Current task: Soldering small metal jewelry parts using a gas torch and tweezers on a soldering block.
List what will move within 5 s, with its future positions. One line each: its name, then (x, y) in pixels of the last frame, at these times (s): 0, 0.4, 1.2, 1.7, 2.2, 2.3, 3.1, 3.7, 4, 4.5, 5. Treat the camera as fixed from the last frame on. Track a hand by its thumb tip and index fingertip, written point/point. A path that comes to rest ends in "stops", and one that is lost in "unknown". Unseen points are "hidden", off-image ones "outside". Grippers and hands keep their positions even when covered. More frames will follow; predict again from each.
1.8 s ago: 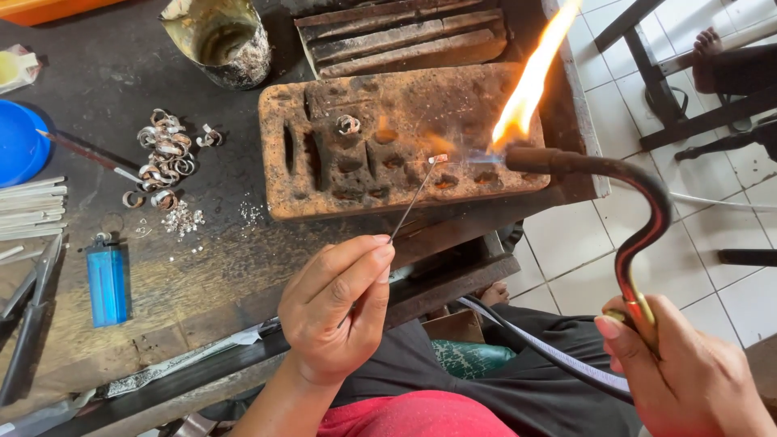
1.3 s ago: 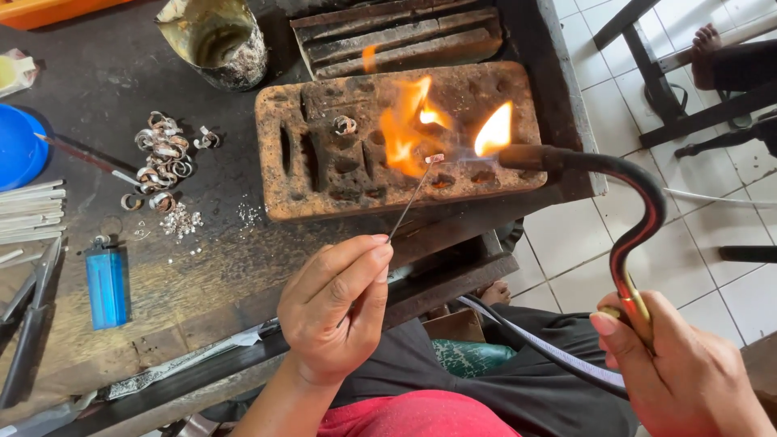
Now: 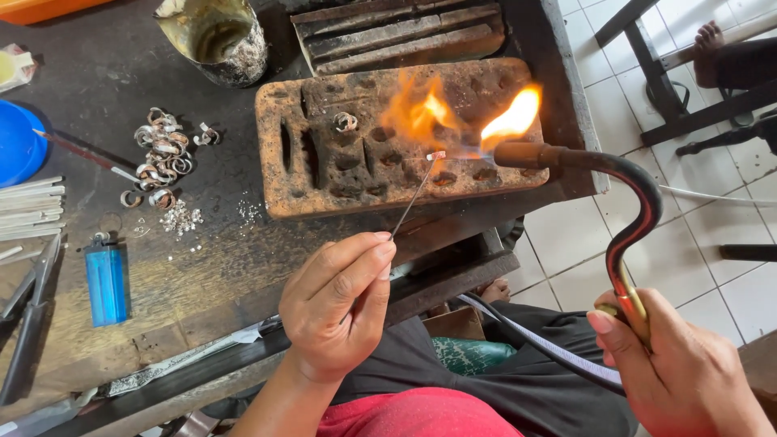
gas torch with curved neck: (641, 225) (692, 214) (647, 225) (641, 226) (644, 226) (642, 226) (642, 225) (645, 224) (641, 228) (639, 226) (725, 214)
right hand: (603, 319)/(607, 326) (626, 311)/(626, 322) (606, 319)/(607, 325) (602, 321)/(603, 325) (602, 319)/(605, 326) (602, 320)/(605, 323) (601, 320)/(604, 325) (604, 317)/(605, 327) (601, 322)/(604, 327) (601, 321)/(604, 328) (622, 309)/(618, 316)

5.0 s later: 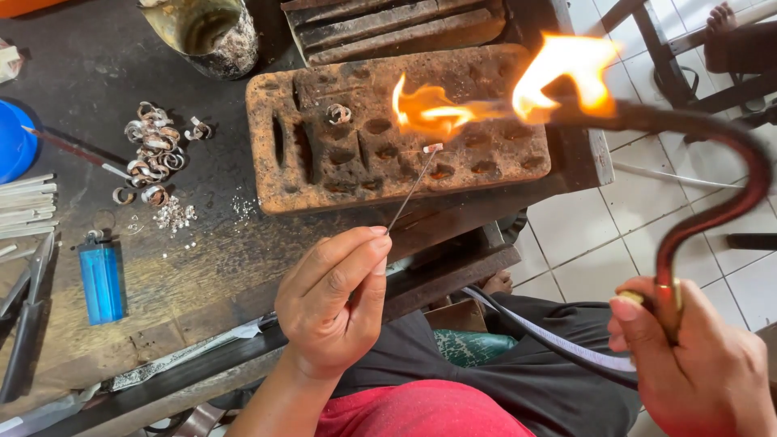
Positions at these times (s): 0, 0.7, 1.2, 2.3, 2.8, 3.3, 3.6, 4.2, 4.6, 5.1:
gas torch with curved neck: (737, 205) (690, 213) (769, 213) (708, 200) (710, 201) (710, 202) (706, 205) (684, 205) (673, 203) (657, 205)
right hand: (628, 304)/(623, 311) (608, 308)/(618, 328) (652, 288)/(635, 305) (605, 298)/(603, 307) (606, 298)/(604, 313) (607, 299)/(604, 314) (605, 300)/(601, 313) (598, 301)/(601, 319) (595, 300)/(600, 318) (592, 299)/(591, 318)

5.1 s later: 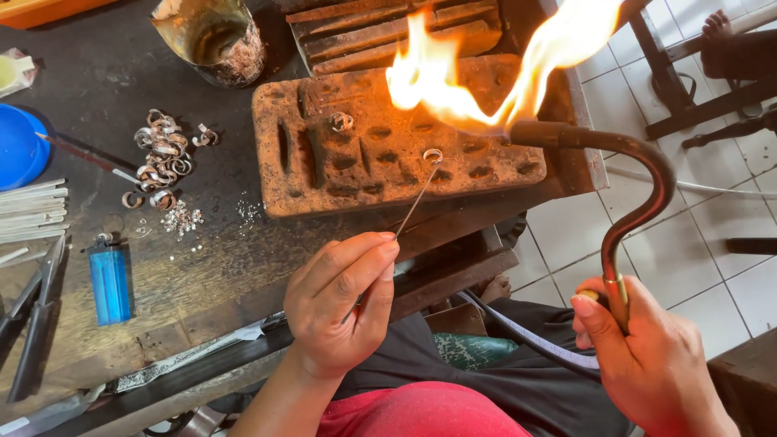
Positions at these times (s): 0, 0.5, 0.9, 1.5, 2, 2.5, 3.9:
gas torch with curved neck: (649, 209) (625, 193) (634, 183) (640, 182) (665, 166) (652, 177) (647, 129)
thin metal soldering pick: (403, 223) (402, 214) (325, 202) (265, 183) (237, 223) (224, 260) (226, 247)
small silver ring: (432, 155) (434, 144) (369, 128) (326, 115) stops
left hand: (387, 261)/(395, 250) (390, 253)/(398, 239) (308, 245)/(316, 228) (259, 200)/(267, 185) (217, 264)/(223, 248) (214, 296)/(214, 281) (213, 286)/(222, 267)
right hand: (587, 301)/(586, 319) (577, 292)/(572, 302) (575, 286)/(570, 294) (578, 287)/(572, 297) (593, 279)/(588, 290) (573, 282)/(576, 287) (563, 211)/(562, 203)

